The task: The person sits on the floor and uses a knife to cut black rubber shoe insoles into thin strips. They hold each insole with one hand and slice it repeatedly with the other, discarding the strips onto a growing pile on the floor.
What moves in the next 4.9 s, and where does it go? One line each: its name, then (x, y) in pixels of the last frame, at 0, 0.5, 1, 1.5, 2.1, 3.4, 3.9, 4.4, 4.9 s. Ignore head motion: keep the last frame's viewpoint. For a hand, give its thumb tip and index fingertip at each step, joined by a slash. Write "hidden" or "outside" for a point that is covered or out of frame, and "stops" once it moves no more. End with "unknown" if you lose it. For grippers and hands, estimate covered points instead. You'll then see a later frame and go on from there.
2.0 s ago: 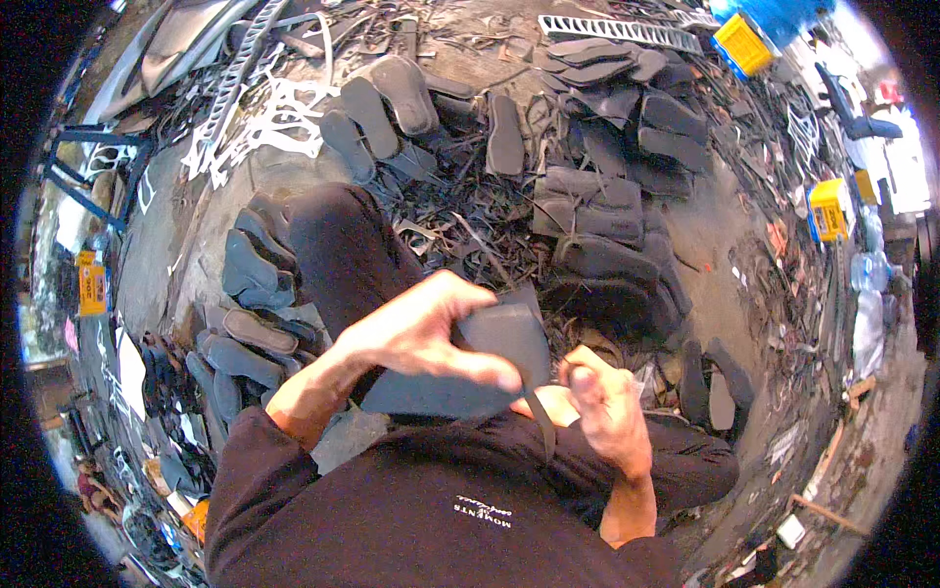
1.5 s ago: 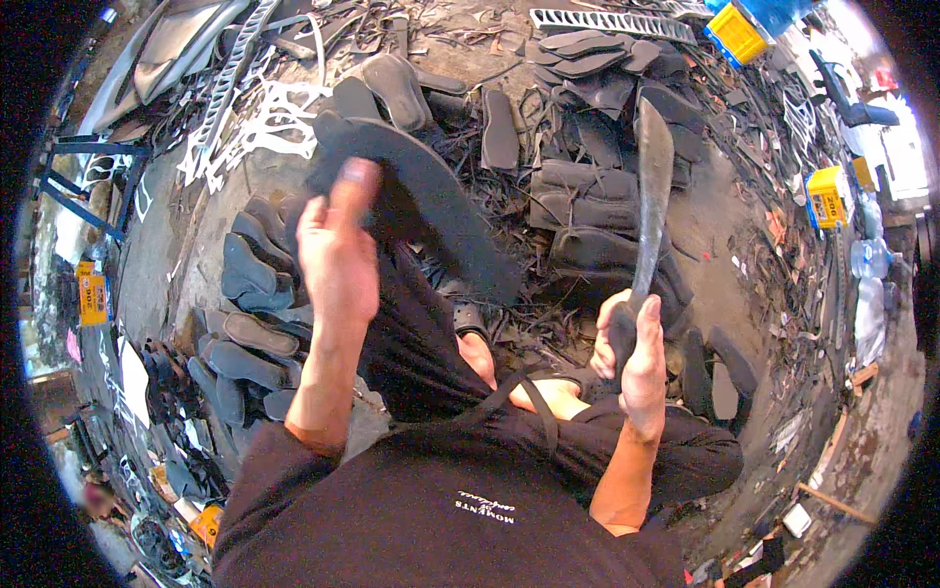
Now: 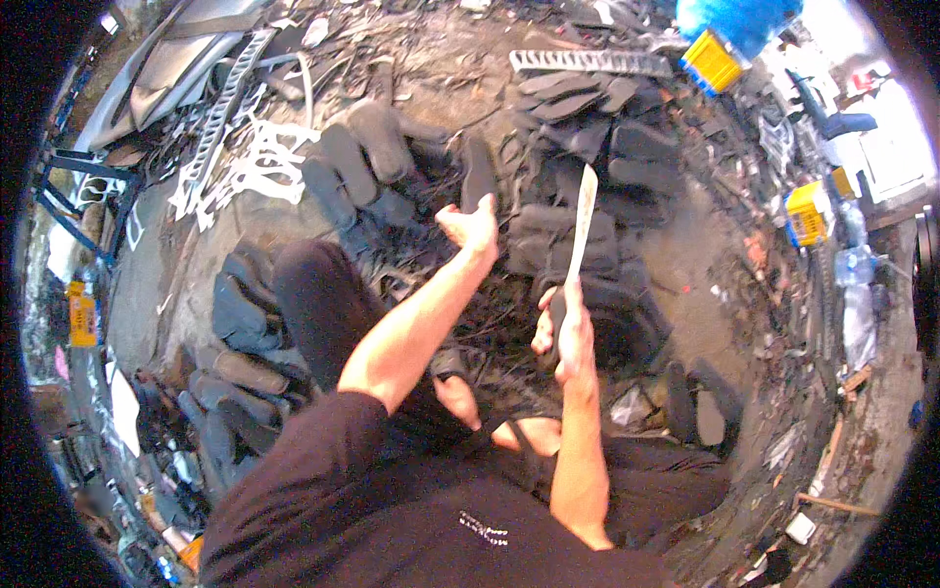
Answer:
long knife with black handle: (579, 247) (628, 274) (572, 274) (516, 309) (488, 338) (505, 320) (559, 340) (567, 299) (455, 325)
black rubber insole: (477, 171) (534, 175) (512, 321) (479, 251) (452, 246) (465, 347) (454, 362) (466, 390) (375, 275)
left hand: (488, 197)/(449, 208) (510, 176)/(495, 163) (485, 239)/(477, 223) (445, 240)/(470, 289) (449, 261)/(470, 259) (467, 250)/(479, 264) (503, 345)/(498, 317) (503, 350)/(475, 356) (405, 288)/(410, 283)
right hand: (577, 278)/(546, 305) (582, 321)/(587, 325) (508, 358)/(513, 333) (550, 370)/(522, 385) (521, 397)/(524, 394) (524, 379)/(521, 385) (584, 370)/(564, 391) (585, 349)/(549, 383) (495, 385)/(494, 389)

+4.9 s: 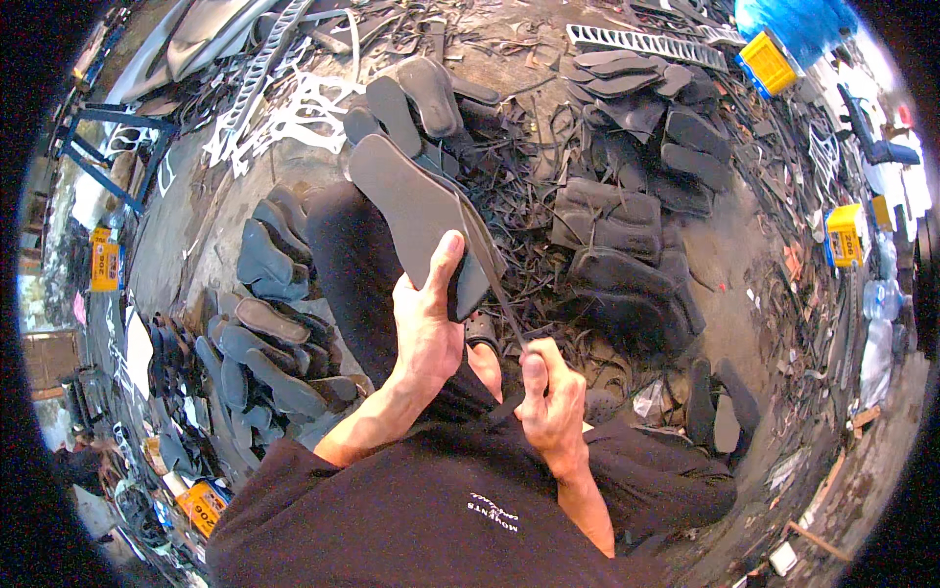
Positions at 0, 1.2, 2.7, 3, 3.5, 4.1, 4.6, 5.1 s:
long knife with black handle: (496, 287) (476, 220) (516, 310) (526, 278) (539, 234) (469, 293) (458, 278) hidden
black rubber insole: (421, 220) (448, 324) (478, 394) (530, 419) (435, 211) (431, 235) (429, 236) (211, 424)
left hand: (450, 240)/(455, 237) (432, 275)/(447, 272) (528, 357)/(531, 363) (584, 425)/(580, 416) (460, 229)/(475, 223) (444, 290)/(466, 278) (437, 291)/(454, 285) (314, 252)/(337, 221)
right hand: (532, 355)/(528, 360) (464, 340)/(472, 314) (599, 364)/(599, 386) (582, 303)/(592, 335) (557, 331)/(558, 332) (499, 346)/(525, 342) (498, 300)/(501, 328) (657, 282)/(676, 289)

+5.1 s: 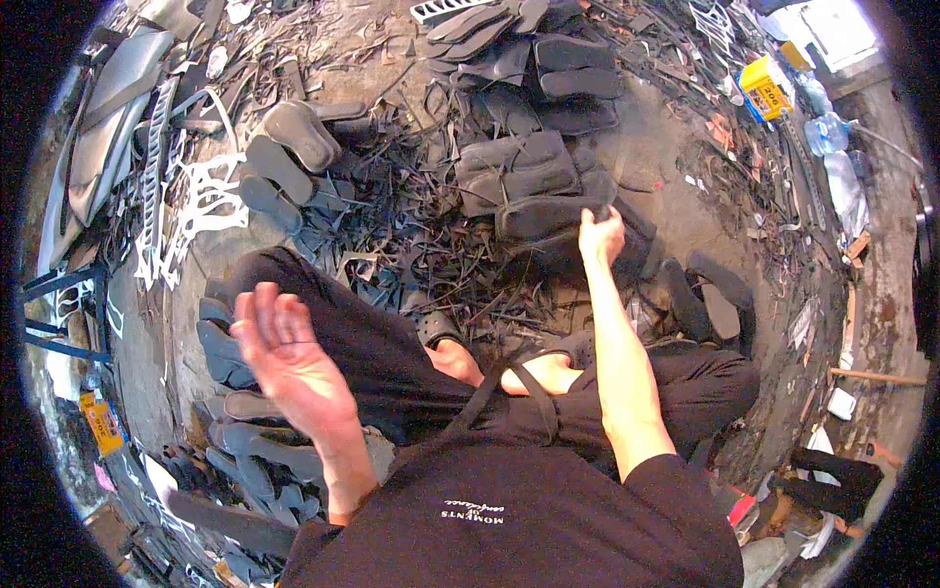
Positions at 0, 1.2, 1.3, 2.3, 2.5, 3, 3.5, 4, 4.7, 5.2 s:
long knife with black handle: hidden (496, 298) (493, 292) (419, 209) (411, 206) (466, 198) (488, 274) (494, 218) (496, 271) (487, 168)
black rubber insole: (551, 220) (419, 246) (418, 244) (410, 247) (401, 272) (437, 300) (471, 365) (384, 191) (392, 202) (471, 243)
black rubber insole: (555, 210) (465, 219) (465, 217) (467, 224) (494, 224) stops
left hand: (236, 337)/(245, 300) (440, 246)/(404, 254) (437, 247)/(401, 255) (425, 248)/(408, 242) (406, 284)/(385, 264) (436, 250)/(435, 250) (523, 358)/(513, 341) (382, 237)/(377, 221) (436, 230)/(425, 220) (502, 313)/(495, 288)
right hand: (580, 208)/(602, 206) (514, 343)/(523, 343) (512, 341)/(520, 343) (447, 240)/(443, 252) (431, 232)/(428, 257) (493, 285)/(495, 278) (554, 341)/(562, 332) (507, 301)/(516, 304) (518, 332)/(528, 326) (513, 246)/(525, 217)

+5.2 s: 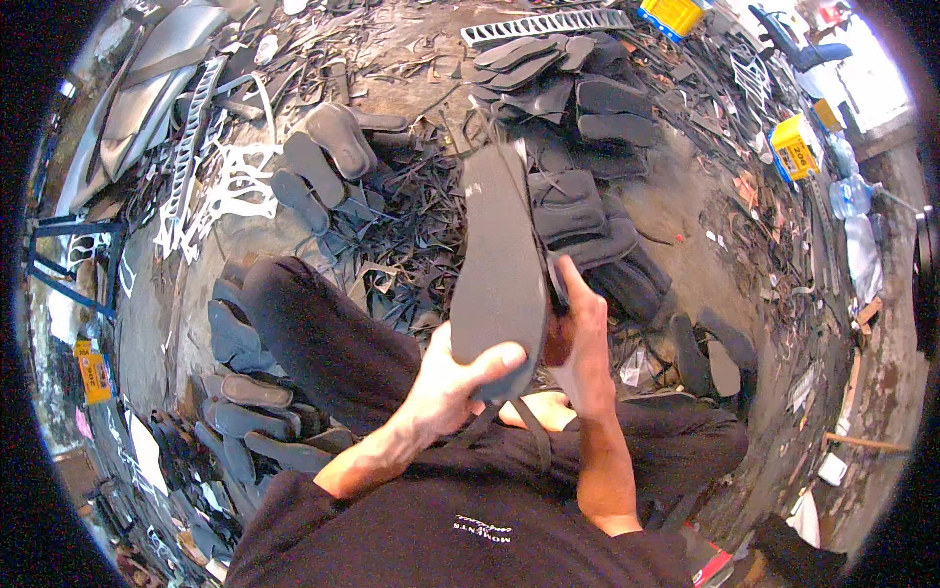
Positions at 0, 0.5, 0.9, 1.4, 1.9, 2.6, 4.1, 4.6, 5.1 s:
long knife with black handle: (526, 206) (522, 263) (518, 342) (478, 317) (436, 289) (435, 342) (541, 239) (693, 302) (668, 316)
black rubber insole: (499, 276) (475, 341) (462, 378) (506, 415) (350, 266) (354, 281) (446, 238) (677, 256) (727, 334)
left hand: (519, 349)/(515, 324) (442, 302)/(459, 292) (459, 288)/(482, 303) (563, 392)/(558, 382) (371, 276)/(387, 266) (366, 314)/(383, 312) (454, 287)/(463, 288) (537, 252)/(533, 238) (491, 283)/(509, 239)
right hand: (539, 286)/(555, 259) (493, 375)/(507, 343) (544, 394)/(553, 379) (559, 307)/(560, 334) (473, 363)/(480, 352) (475, 401)/(488, 395) (513, 283)/(506, 276) (667, 284)/(654, 290) (658, 301)/(644, 300)

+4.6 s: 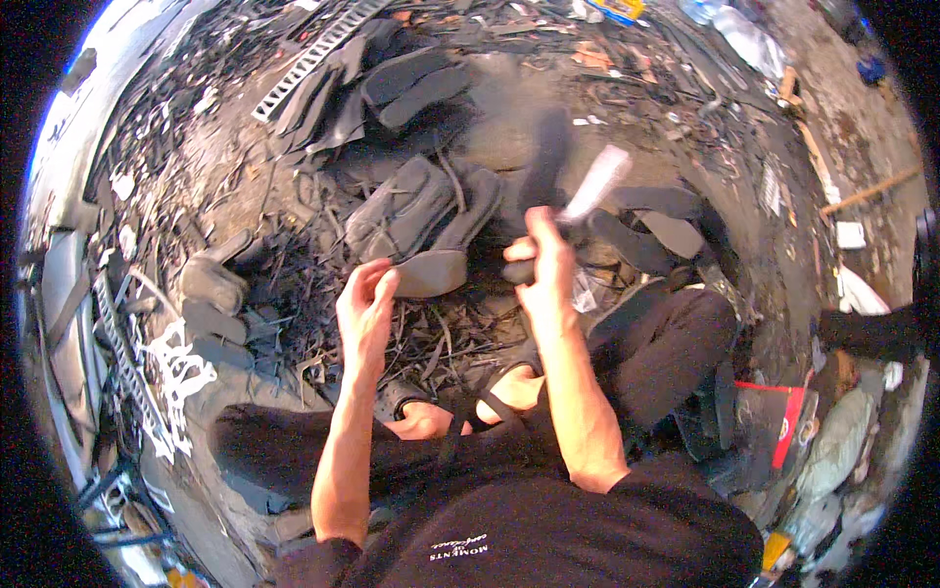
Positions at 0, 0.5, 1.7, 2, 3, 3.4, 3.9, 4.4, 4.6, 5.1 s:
long knife with black handle: (576, 206) (567, 233) (363, 206) (360, 316) (356, 326) (359, 295) (393, 348) (377, 326) (348, 258) (362, 300)
black rubber insole: (543, 169) (648, 202) stops
black rubber insole: (423, 273) (419, 279) (351, 350) (360, 408) (415, 460) (228, 352) (243, 350) (289, 341) (346, 350) (367, 385)
left hand: (393, 274)/(387, 262) (404, 310)/(391, 264) (367, 373)/(352, 357) (294, 340)/(319, 335) (465, 469)/(448, 435) (284, 348)/(279, 339) (287, 358)/(293, 336) (326, 390)/(339, 363) (384, 417)/(395, 379) (338, 364)/(354, 347)
right hand: (536, 210)/(532, 221) (547, 227)/(533, 236) (373, 323)/(377, 300) (408, 393)/(411, 376) (406, 347)/(428, 367) (413, 340)/(422, 369) (418, 383)/(435, 385) (426, 366)/(441, 380) (394, 298)/(404, 295) (401, 400)/(403, 365)

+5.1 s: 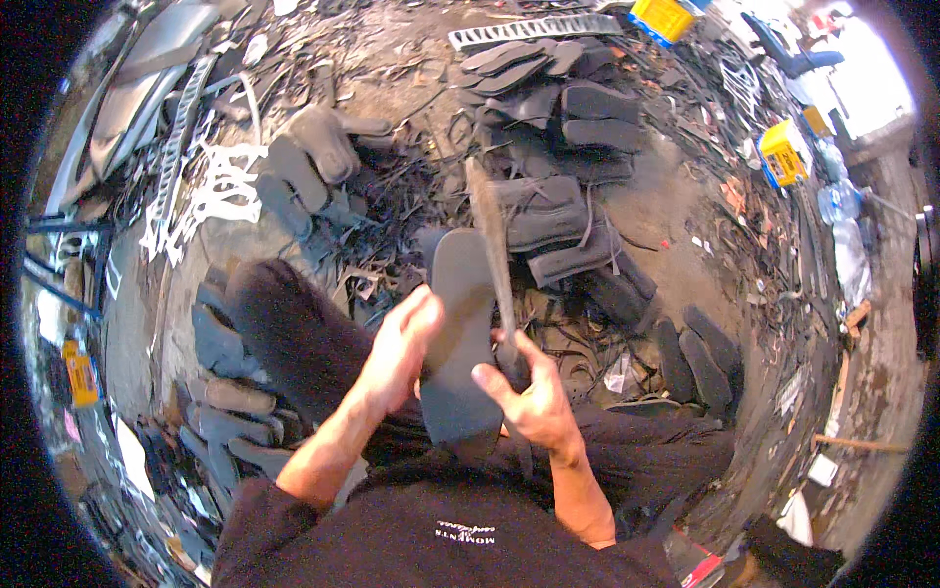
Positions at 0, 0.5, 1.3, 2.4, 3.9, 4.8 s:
long knife with black handle: (498, 265) (513, 338) (609, 182) (446, 252) (509, 316) hidden
black rubber insole: (461, 338) (438, 391) (394, 199) (368, 284) (674, 323) (674, 323)
black rubber insole: hidden (526, 229) (526, 229) (526, 229) (460, 245) (456, 262)
black rubber insole: hidden (524, 197) (524, 197) (524, 197) (506, 240) (512, 263)
left hand: (446, 303)/(459, 296) (465, 314)/(483, 324) (306, 228)/(312, 223) (386, 315)/(411, 319) (476, 246)/(439, 242) (470, 265)/(444, 258)
right hand: (476, 369)/(487, 340) (546, 391)/(549, 381) (642, 230)/(587, 287) (422, 351)/(420, 332) (510, 368)/(520, 369) (475, 271)/(475, 266)

